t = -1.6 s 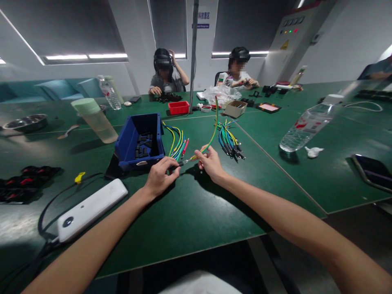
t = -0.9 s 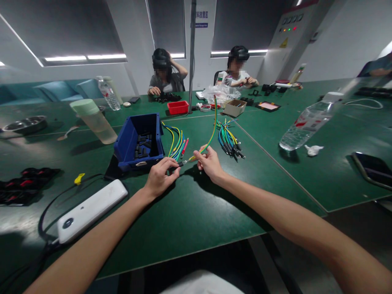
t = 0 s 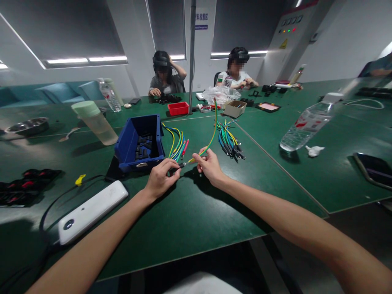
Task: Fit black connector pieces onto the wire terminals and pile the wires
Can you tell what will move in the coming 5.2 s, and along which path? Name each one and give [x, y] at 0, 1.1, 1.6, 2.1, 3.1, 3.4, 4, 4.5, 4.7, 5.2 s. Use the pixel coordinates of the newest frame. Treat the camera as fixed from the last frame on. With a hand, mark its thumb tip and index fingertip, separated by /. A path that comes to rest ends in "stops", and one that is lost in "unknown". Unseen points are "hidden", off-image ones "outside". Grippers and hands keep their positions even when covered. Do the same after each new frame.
long yellow-green wire: [214, 133] [214, 134] [215, 133] [215, 133] [213, 137] [213, 137] [215, 141] stops
right hand: [194, 154]/[200, 154] [191, 158]/[198, 157] [191, 158]/[197, 157] [190, 159]/[196, 158] [188, 162]/[195, 160] [188, 161]/[195, 160] [192, 156]/[199, 156] [192, 157]/[198, 157] stops

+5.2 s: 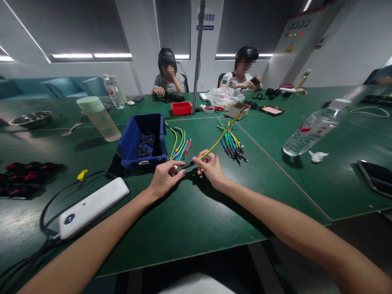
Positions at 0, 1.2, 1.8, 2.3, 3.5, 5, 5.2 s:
long yellow-green wire: [219, 141] [217, 141] [216, 140] [216, 141] [222, 127] [236, 120] [237, 123]
black connector sleeve: [188, 164] [188, 165] [188, 164] [188, 165] [197, 157] [231, 147] [233, 149]
right hand: [194, 157]/[199, 159] [193, 157]/[198, 159] [193, 158]/[198, 159] [192, 158]/[197, 160] [200, 150]/[206, 137] [231, 133]/[232, 134] [234, 135]/[235, 136]

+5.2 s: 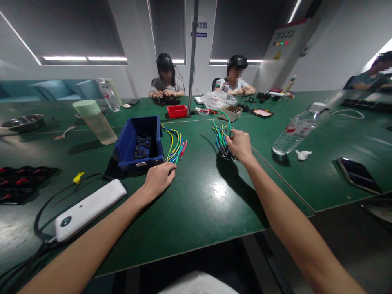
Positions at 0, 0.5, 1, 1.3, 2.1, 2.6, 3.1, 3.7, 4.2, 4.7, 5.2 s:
long yellow-green wire: [230, 125] [233, 131] [234, 133] [233, 134] [225, 140] [222, 139] [219, 139] [219, 139] stops
black connector sleeve: [227, 149] [233, 152] [233, 154] [234, 154] hidden hidden hidden hidden hidden hidden hidden
right hand: [227, 136]/[228, 138] [232, 139]/[234, 141] [235, 141]/[237, 142] [234, 142]/[235, 143] [223, 146]/[229, 146] [221, 148]/[228, 147] [220, 148]/[227, 147] [219, 145]/[227, 144] [202, 146]/[208, 153] [188, 158]/[186, 166] [195, 150]/[193, 153]

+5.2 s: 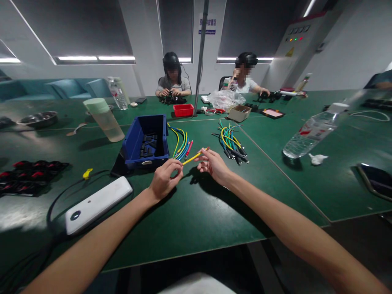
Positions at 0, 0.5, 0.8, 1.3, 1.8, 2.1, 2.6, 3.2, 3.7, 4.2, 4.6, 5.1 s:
short yellow-green wire: [191, 159] [196, 155] [199, 153] [200, 153] [201, 154] [203, 158] [206, 155] [205, 152] stops
black connector sleeve: hidden hidden hidden hidden hidden hidden hidden [157, 155] [160, 154] [171, 156] [178, 161] [179, 161]
left hand: [182, 171]/[182, 173] [180, 169]/[181, 169] [173, 160]/[173, 158] [163, 152]/[157, 154] [163, 152]/[156, 159] [163, 152]/[157, 160] [163, 152]/[158, 158] [161, 155]/[160, 153] [162, 153]/[164, 149] [174, 160]/[174, 155] [180, 165]/[180, 162] [181, 165]/[180, 160]
right hand: [202, 150]/[200, 153] [211, 142]/[204, 149] [214, 141]/[207, 146] [215, 140]/[208, 146] [215, 140]/[209, 148] [217, 140]/[212, 149] [208, 147]/[211, 147] [211, 146]/[212, 145] [210, 145]/[213, 146] [219, 140]/[216, 144] stops

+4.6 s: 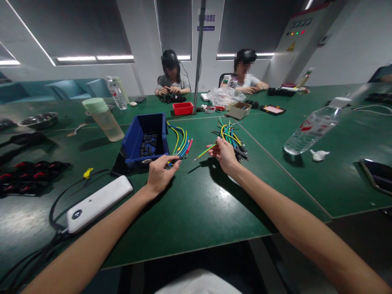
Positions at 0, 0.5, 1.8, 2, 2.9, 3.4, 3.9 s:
short yellow-green wire: [206, 151] [203, 150] [200, 152] [199, 152] [197, 152] stops
right hand: [217, 137]/[217, 143] [216, 138]/[217, 144] [212, 140]/[213, 145] [212, 140]/[213, 145] [204, 148]/[209, 145] stops

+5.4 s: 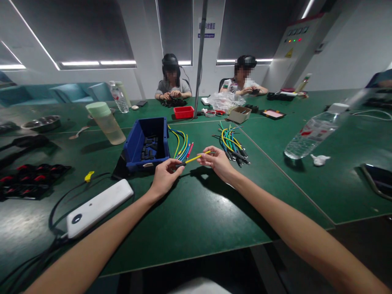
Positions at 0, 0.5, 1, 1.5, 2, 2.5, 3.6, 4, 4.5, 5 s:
short yellow-green wire: [195, 158] [194, 160] [194, 159] [194, 160] [194, 161] [195, 162] [196, 158] [195, 158] [203, 150] [214, 143]
black connector sleeve: [181, 165] [181, 165] [181, 165] [181, 166] [182, 168] [184, 170] [193, 174] [192, 173] [199, 165] [211, 155]
left hand: [184, 168]/[182, 165] [184, 169]/[183, 165] [184, 169]/[183, 165] [184, 169]/[183, 166] [185, 172]/[184, 168] [187, 172]/[188, 171] [192, 175]/[190, 177] [191, 175]/[190, 176] [175, 164]/[174, 164] [167, 156]/[162, 154]
right hand: [203, 156]/[205, 153] [202, 157]/[203, 154] [201, 158]/[202, 155] [200, 158]/[202, 155] [200, 157]/[202, 155] [200, 156]/[202, 156] [191, 174]/[190, 168] [191, 172]/[189, 162] [198, 162]/[197, 150] [210, 151]/[209, 148]

